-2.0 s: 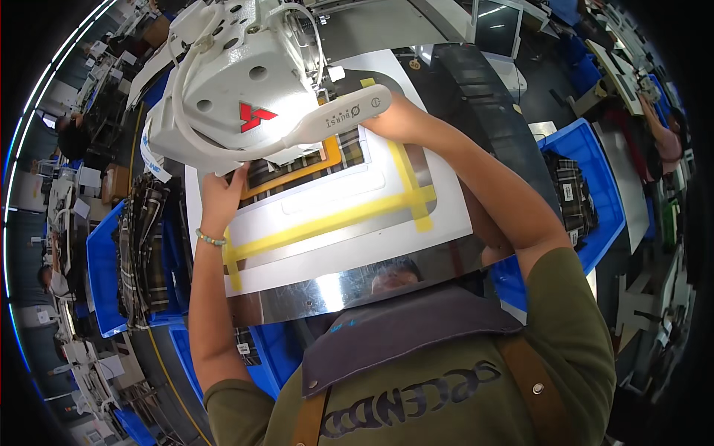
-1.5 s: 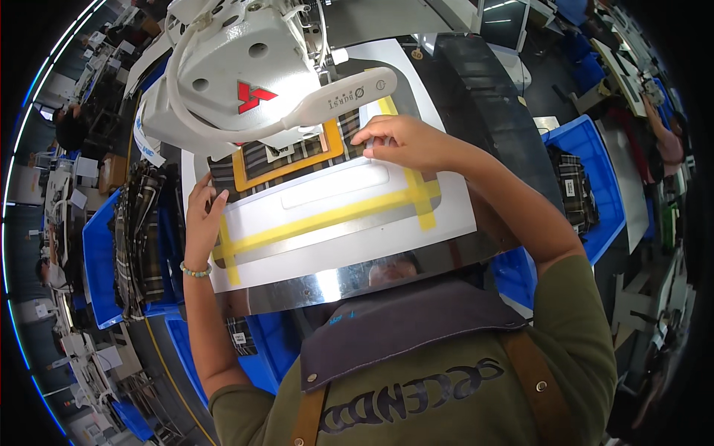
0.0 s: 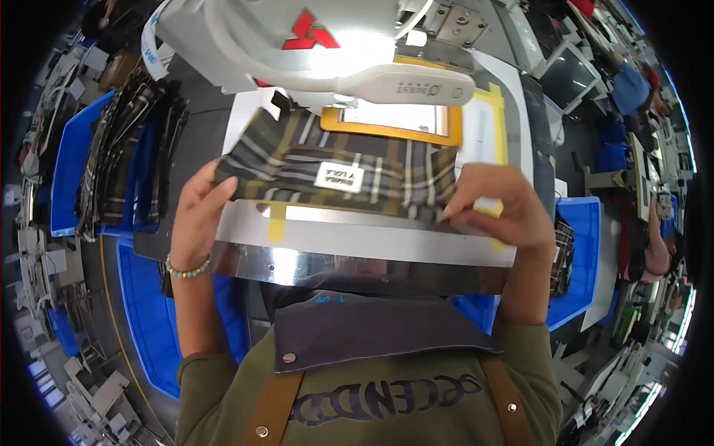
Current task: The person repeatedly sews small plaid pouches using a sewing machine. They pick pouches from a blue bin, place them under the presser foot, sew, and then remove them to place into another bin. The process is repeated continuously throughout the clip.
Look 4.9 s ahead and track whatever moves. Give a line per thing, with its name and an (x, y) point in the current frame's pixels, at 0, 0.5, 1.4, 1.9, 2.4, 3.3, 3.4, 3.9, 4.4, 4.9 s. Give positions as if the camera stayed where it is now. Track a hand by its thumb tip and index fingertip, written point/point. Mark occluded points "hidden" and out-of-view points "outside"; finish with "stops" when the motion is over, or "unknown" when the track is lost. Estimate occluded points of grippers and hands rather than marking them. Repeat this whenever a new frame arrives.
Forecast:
plaid fabric panel with sewn labelled pocket: (339, 171) (220, 210) (194, 271) (184, 280) stops
thin white strip: hidden hidden hidden (418, 177) (391, 174) (385, 175) (383, 174) (383, 178) (380, 119) (376, 118)
left hand: (229, 181)/(243, 158) (141, 220)/(136, 212) (181, 272)/(186, 280) (131, 220)/(104, 216) (344, 167)/(363, 163) (360, 176)/(370, 153) (359, 175)/(367, 157) (338, 182)/(326, 167) (326, 182)/(338, 131) (326, 175)/(337, 130)
right hand: (457, 222)/(448, 215) (445, 191)/(435, 189) (453, 180)/(444, 174) (415, 178)/(420, 168) (397, 181)/(395, 171) (389, 190)/(383, 172) (390, 186)/(384, 168) (389, 185)/(398, 175) (382, 114)/(386, 111) (378, 119)/(377, 112)

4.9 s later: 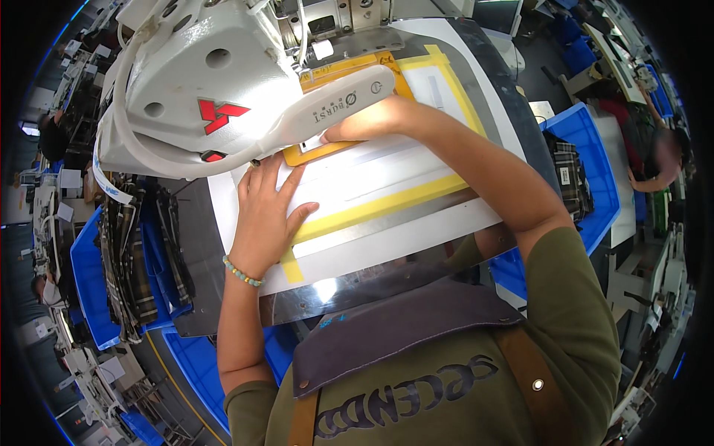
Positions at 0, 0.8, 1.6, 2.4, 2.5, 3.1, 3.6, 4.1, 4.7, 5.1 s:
thin white strip: (328, 136) (346, 129) (354, 119) hidden hidden hidden hidden hidden hidden hidden
plaid fabric panel: hidden hidden hidden hidden hidden hidden (115, 235) (117, 236) (99, 264) (210, 231)
left hand: (310, 207)/(300, 163) (310, 198)/(294, 164) (309, 193)/(286, 154) (116, 260)/(115, 254) (112, 260)/(111, 256) (101, 254)/(99, 251) (110, 257)/(106, 257) (123, 227)/(105, 227) (125, 257)/(117, 228) (260, 240)/(257, 212)
right hand: (330, 137)/(326, 129) (391, 113)/(394, 115) (362, 114)/(363, 116) (429, 102)/(417, 108) (429, 102)/(418, 106) (424, 119)/(416, 121) (398, 158)/(387, 152) (396, 172)/(388, 163) (361, 190)/(341, 185) (291, 213)/(264, 204)

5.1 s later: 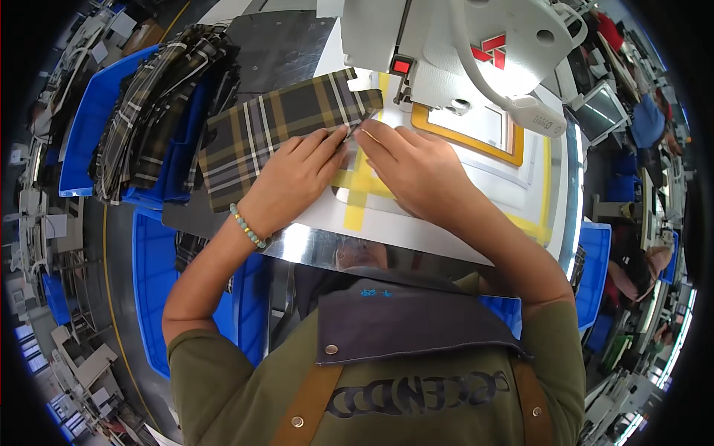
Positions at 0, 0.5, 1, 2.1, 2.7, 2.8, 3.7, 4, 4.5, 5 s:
plaid fabric panel: (284, 129) (293, 126) (322, 120) (454, 130) (447, 128) (448, 128) (450, 126) (447, 109) stops
left hand: (323, 170)/(340, 142) (248, 194)/(253, 174) (225, 184)/(237, 167) (351, 135)/(373, 121) (362, 163)/(376, 130) (361, 160)/(372, 134) (364, 157)/(377, 114) (378, 120)/(365, 98) (375, 139)/(383, 110) (403, 166)/(401, 122)
right hand: (383, 163)/(366, 139) (376, 157)/(373, 154) (417, 164)/(414, 157) (518, 195)/(522, 174) (518, 202)/(517, 178) (518, 203)/(518, 178) (506, 204)/(516, 170) (508, 164)/(520, 133) (512, 172)/(521, 143) (511, 173)/(516, 145)

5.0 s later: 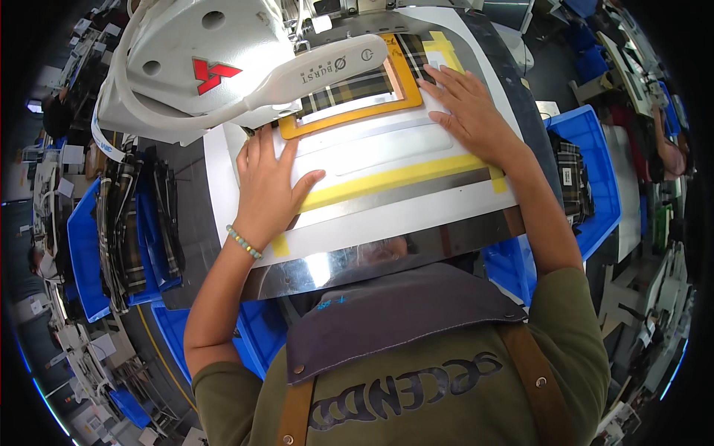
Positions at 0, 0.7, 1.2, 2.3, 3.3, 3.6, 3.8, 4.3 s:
plaid fabric panel: (341, 91) (344, 93) (348, 102) (340, 110) (356, 102) stops
small plaid pocket piece with white label: hidden hidden hidden hidden hidden (527, 167) (524, 165) (560, 126)
left hand: (316, 171)/(295, 133) (270, 166)/(266, 133) (262, 195)/(267, 158) (277, 189)/(272, 157) (239, 176)/(237, 153) (232, 177)/(231, 158) (236, 175)/(233, 158) (230, 187)/(233, 167)
right hand: (431, 114)/(423, 82) (441, 113)/(432, 87) (445, 140)/(438, 114) (450, 134)/(439, 113) (573, 158)/(571, 156) (528, 172)/(532, 175) (519, 168)/(531, 169) (560, 133)/(565, 132)

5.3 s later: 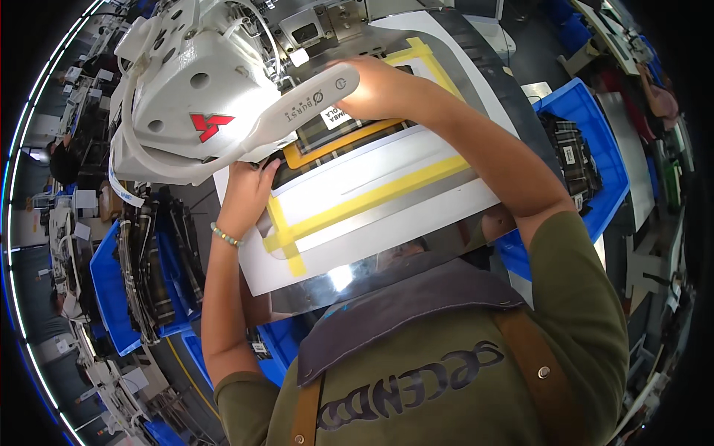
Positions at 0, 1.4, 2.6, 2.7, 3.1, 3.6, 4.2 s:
small plaid pocket piece with white label: (334, 117) (330, 123) (322, 123) (318, 125) (334, 141) (347, 150) (350, 150)
left hand: (274, 167)/(273, 150) (264, 150)/(262, 141) (256, 154)/(256, 139) (253, 156)/(253, 141) (247, 155)/(247, 142) (273, 191)/(275, 182) (363, 192)/(370, 153)
right hand: (337, 101)/(326, 92) (325, 152)/(304, 156) (322, 130)/(301, 133) (320, 130)/(300, 135) (323, 147)/(307, 149) (397, 144)/(384, 134) (397, 145)/(383, 130)

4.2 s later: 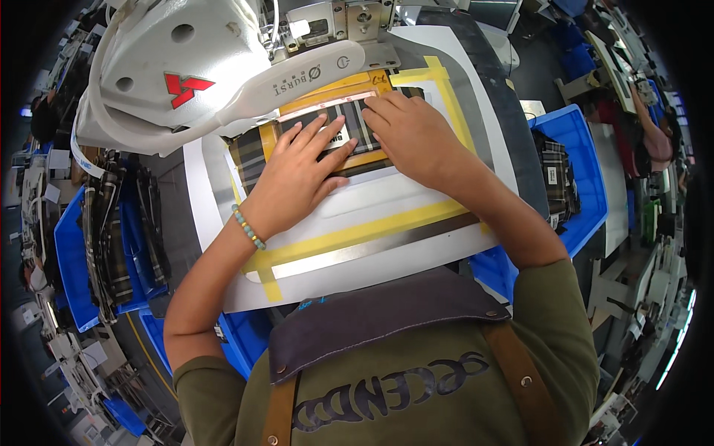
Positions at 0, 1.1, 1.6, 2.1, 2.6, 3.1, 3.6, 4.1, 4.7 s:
plaid fabric panel: (337, 145) (337, 145) (337, 145) (337, 145) (337, 145) (337, 145) (337, 145) (249, 132) (248, 138)
small plaid pocket piece with white label: (332, 136) (291, 143) (262, 154) (249, 162) (246, 158) (243, 151) (239, 133) stops
left hand: (339, 182)/(353, 142) (336, 182)/(339, 142) (306, 184)/(307, 152) (276, 194)/(276, 164) (273, 190)/(282, 168) (274, 182)/(281, 157) (270, 162)/(273, 136) (223, 149)/(222, 136) (186, 187)/(178, 173)
right hand: (382, 138)/(371, 120) (359, 142)/(343, 124) (325, 152)/(311, 137) (327, 185)/(316, 169) (319, 205)/(303, 187) (317, 193)/(305, 179) (321, 182)/(302, 160) (334, 95)/(326, 83) (339, 111)/(324, 95)

